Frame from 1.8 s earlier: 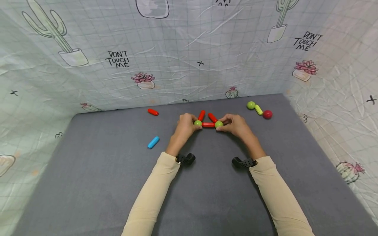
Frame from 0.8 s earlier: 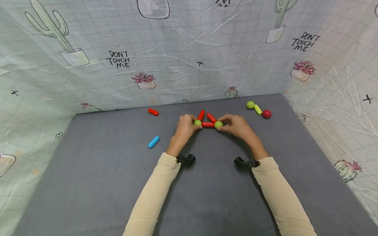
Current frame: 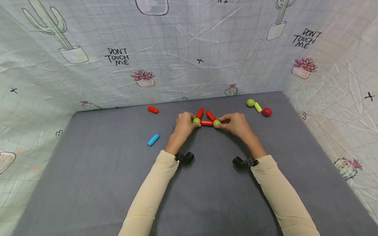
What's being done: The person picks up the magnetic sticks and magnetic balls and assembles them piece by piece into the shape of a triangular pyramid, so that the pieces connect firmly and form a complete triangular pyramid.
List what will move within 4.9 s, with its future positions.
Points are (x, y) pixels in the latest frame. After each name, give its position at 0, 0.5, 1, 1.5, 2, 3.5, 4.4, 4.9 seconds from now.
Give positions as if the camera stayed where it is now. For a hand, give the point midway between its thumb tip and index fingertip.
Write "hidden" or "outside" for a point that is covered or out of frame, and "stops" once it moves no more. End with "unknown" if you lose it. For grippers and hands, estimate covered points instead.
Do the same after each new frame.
dark red magnetic ball: (267, 112) (267, 112) (267, 112) (267, 112) (267, 112) (257, 110) (243, 112) (232, 112)
right hand: (215, 123) (214, 122) (215, 122) (214, 123) (217, 120) (254, 108) (241, 109) (229, 111)

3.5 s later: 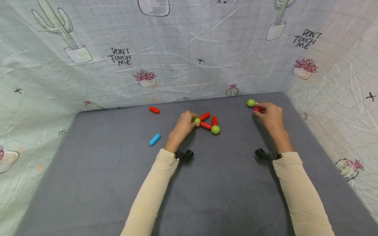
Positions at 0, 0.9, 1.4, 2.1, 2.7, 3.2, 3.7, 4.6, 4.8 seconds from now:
dark red magnetic ball: (258, 109) (243, 111) (232, 112) (218, 111) (212, 112) (213, 112) (213, 113) stops
right hand: (255, 108) (241, 109) (229, 111) (214, 110) (208, 112) (209, 113) (210, 113) stops

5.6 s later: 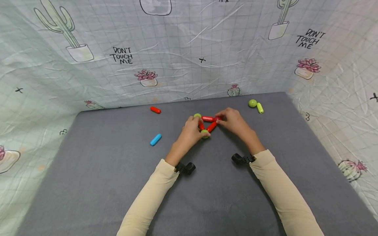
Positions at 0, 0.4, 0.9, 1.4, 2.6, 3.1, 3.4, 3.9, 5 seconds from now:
green magnetic ball: (205, 134) (198, 129) stops
blue magnetic stick: (155, 140) (155, 140) (155, 140) hidden (166, 128) (172, 125) (179, 122) (195, 119) (203, 112)
left hand: (205, 129) (200, 128) (197, 127) (172, 127) (167, 128) (173, 125) (180, 123) (196, 119) (203, 112)
right hand: (215, 119) (215, 123) stops

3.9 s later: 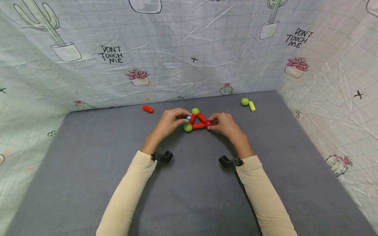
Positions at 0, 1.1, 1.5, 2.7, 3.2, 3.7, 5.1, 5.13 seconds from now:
green magnetic ball: (196, 111) (196, 111) (195, 114) (191, 116) (188, 120) stops
green magnetic ball: (188, 127) (188, 127) (188, 127) (190, 133) (194, 138) stops
red magnetic stick: (193, 119) (193, 119) (193, 119) (191, 124) (191, 129) stops
blue magnetic stick: (188, 119) (196, 112) (195, 111) (193, 114) (192, 118) (190, 121) stops
left hand: (189, 119) (196, 112) (196, 112) (190, 114) (188, 119) stops
right hand: (207, 125) (206, 125) (207, 125) (206, 125) (206, 125) (206, 124) (229, 111) (230, 111)

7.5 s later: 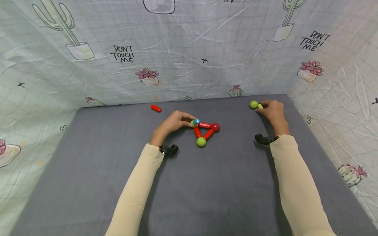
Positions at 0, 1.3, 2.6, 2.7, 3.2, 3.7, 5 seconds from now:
lime green magnetic stick: (260, 106) (258, 103) (219, 119) (218, 119) (216, 120) (214, 120) (211, 123)
right hand: (258, 106) (255, 102) (218, 120) (216, 121) (214, 121) (213, 121) (209, 124)

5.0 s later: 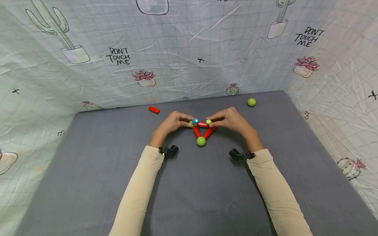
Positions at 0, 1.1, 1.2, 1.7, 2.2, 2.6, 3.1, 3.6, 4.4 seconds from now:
red magnetic stick: (154, 109) (154, 109) (154, 109) (154, 109) (154, 109) (154, 109) (155, 112) (157, 113) (175, 119)
left hand: (191, 123) (193, 123) (194, 123) (194, 124) (194, 124) (173, 114) (153, 110) (157, 114) (176, 120)
right hand: (207, 123) (212, 127) stops

